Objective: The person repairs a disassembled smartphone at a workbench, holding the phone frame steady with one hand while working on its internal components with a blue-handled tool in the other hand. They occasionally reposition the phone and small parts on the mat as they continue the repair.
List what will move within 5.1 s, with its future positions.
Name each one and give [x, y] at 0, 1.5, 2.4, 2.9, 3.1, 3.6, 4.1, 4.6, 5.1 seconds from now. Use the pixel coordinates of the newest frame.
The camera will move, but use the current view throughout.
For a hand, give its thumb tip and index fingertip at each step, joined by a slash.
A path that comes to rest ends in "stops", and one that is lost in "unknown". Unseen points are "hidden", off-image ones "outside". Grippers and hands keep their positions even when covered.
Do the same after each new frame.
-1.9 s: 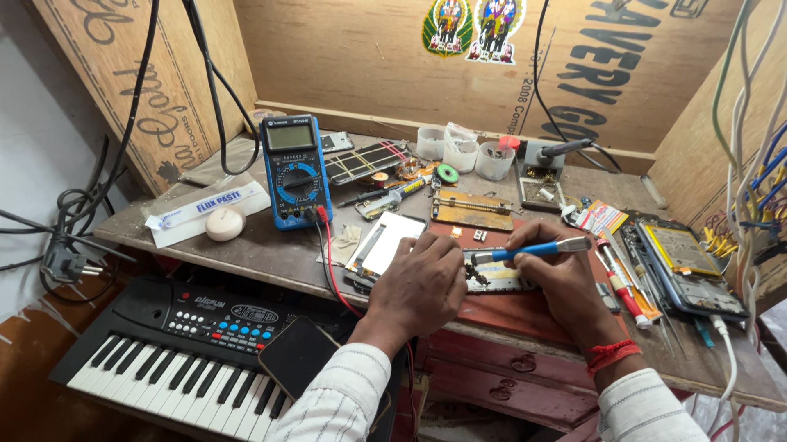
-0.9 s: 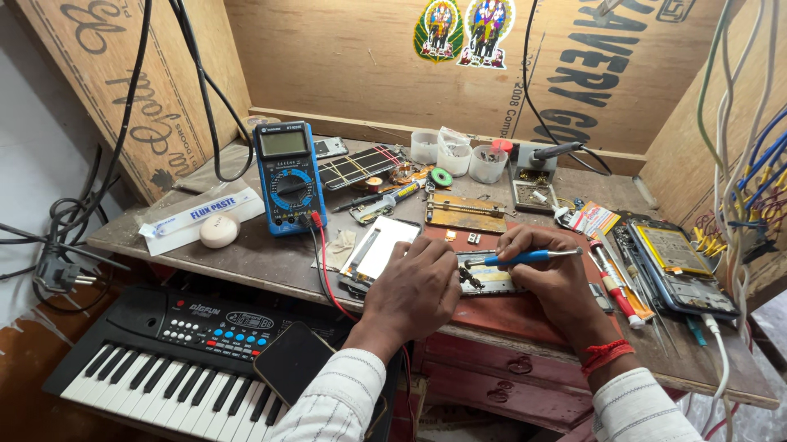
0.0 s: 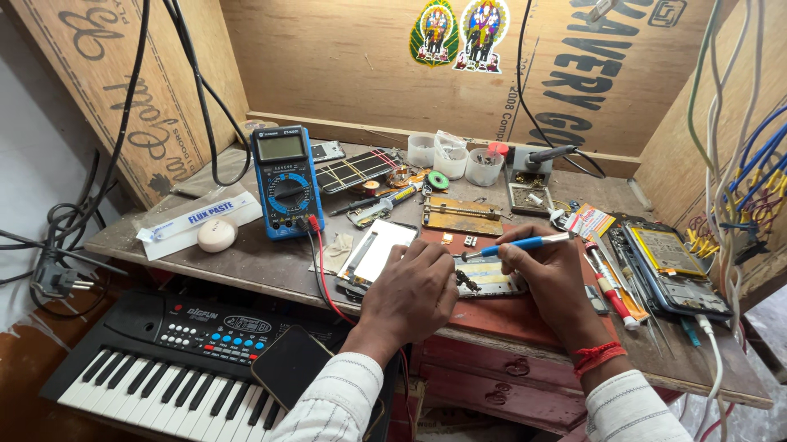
right hand: [502, 248]/[502, 247] [501, 252]/[502, 256] [519, 228]/[495, 227] [507, 236]/[492, 235] [502, 239]/[490, 237] [494, 252]/[491, 236] [500, 237]/[487, 236] [480, 246]/[475, 239] [484, 241]/[478, 232]

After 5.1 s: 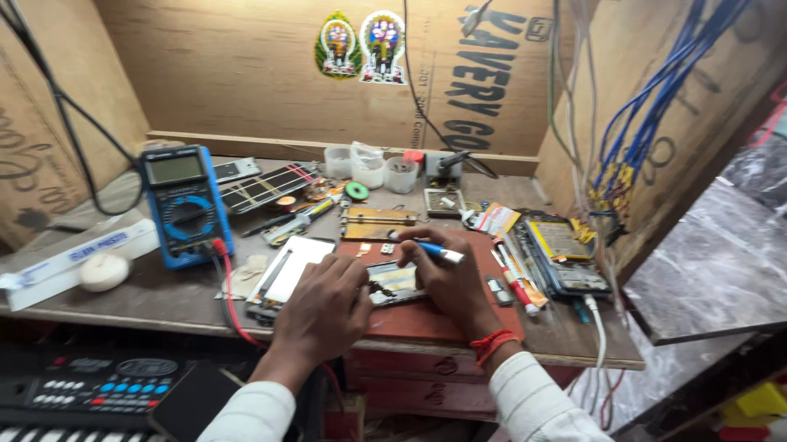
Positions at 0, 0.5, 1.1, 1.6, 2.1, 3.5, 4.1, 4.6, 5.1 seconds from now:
blue-handled metal tool: [428, 248] [408, 261] [424, 249] [425, 252] [439, 248] [437, 248] [434, 252] stops
left hand: [366, 294]/[360, 284] [363, 288]/[359, 280] [370, 291]/[364, 271] [381, 302]/[367, 263] [385, 309]/[382, 267] [384, 311]/[385, 289] stops
right hand: [404, 247]/[398, 239] [381, 285]/[385, 265] [394, 270]/[396, 249] [399, 269]/[399, 250] [418, 238]/[414, 235] [416, 251]/[420, 253] [414, 260]/[414, 258] stops

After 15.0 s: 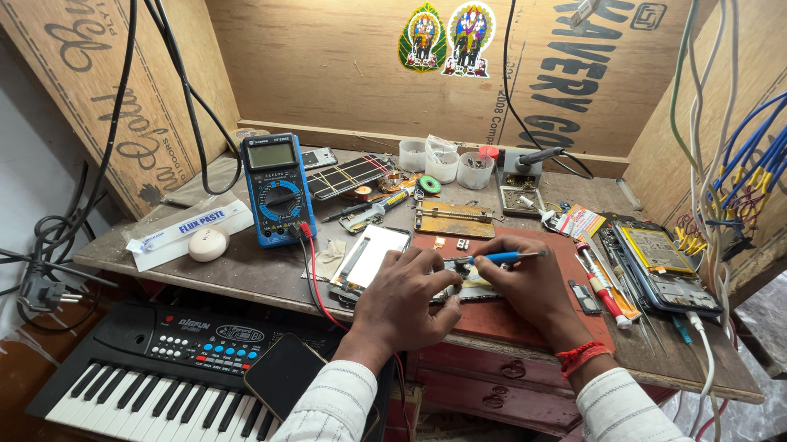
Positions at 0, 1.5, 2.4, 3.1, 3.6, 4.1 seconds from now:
blue-handled metal tool: [499, 258] [494, 255] [479, 275] stops
left hand: [456, 301]/[456, 285] [450, 306]/[450, 260] [450, 309]/[454, 260] [450, 305]/[450, 265] stops
right hand: [479, 260]/[477, 259] [497, 244]/[488, 221] [466, 396]/[465, 389] outside outside [486, 412]/[490, 402]

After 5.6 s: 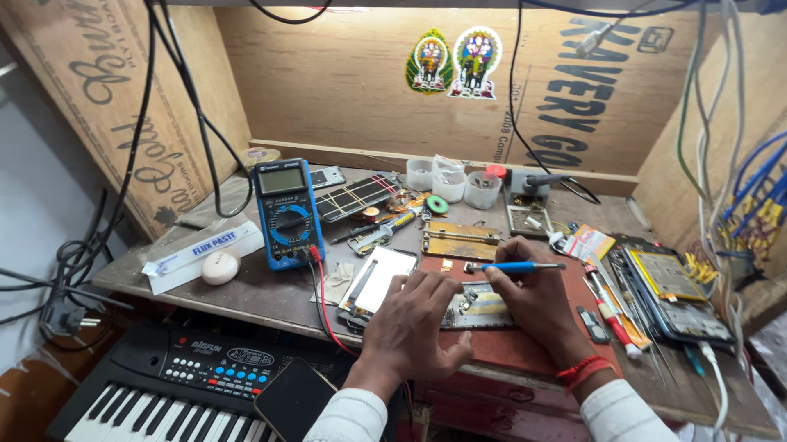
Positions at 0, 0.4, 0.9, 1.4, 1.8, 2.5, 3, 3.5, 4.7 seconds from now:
left hand: [465, 340]/[456, 293] [467, 342]/[466, 310] [466, 341]/[468, 311] [465, 343]/[467, 311] [463, 335]/[469, 308] [461, 327]/[464, 313] [461, 329]/[462, 317] [461, 328]/[461, 316] [460, 333]/[460, 295]
right hand: [486, 271]/[497, 264] [484, 273]/[488, 273] [489, 277]/[492, 275] [489, 277]/[493, 275] [501, 257]/[501, 265] [497, 274]/[497, 273] [490, 279]/[495, 280] [491, 274]/[494, 277] [496, 267]/[484, 251]

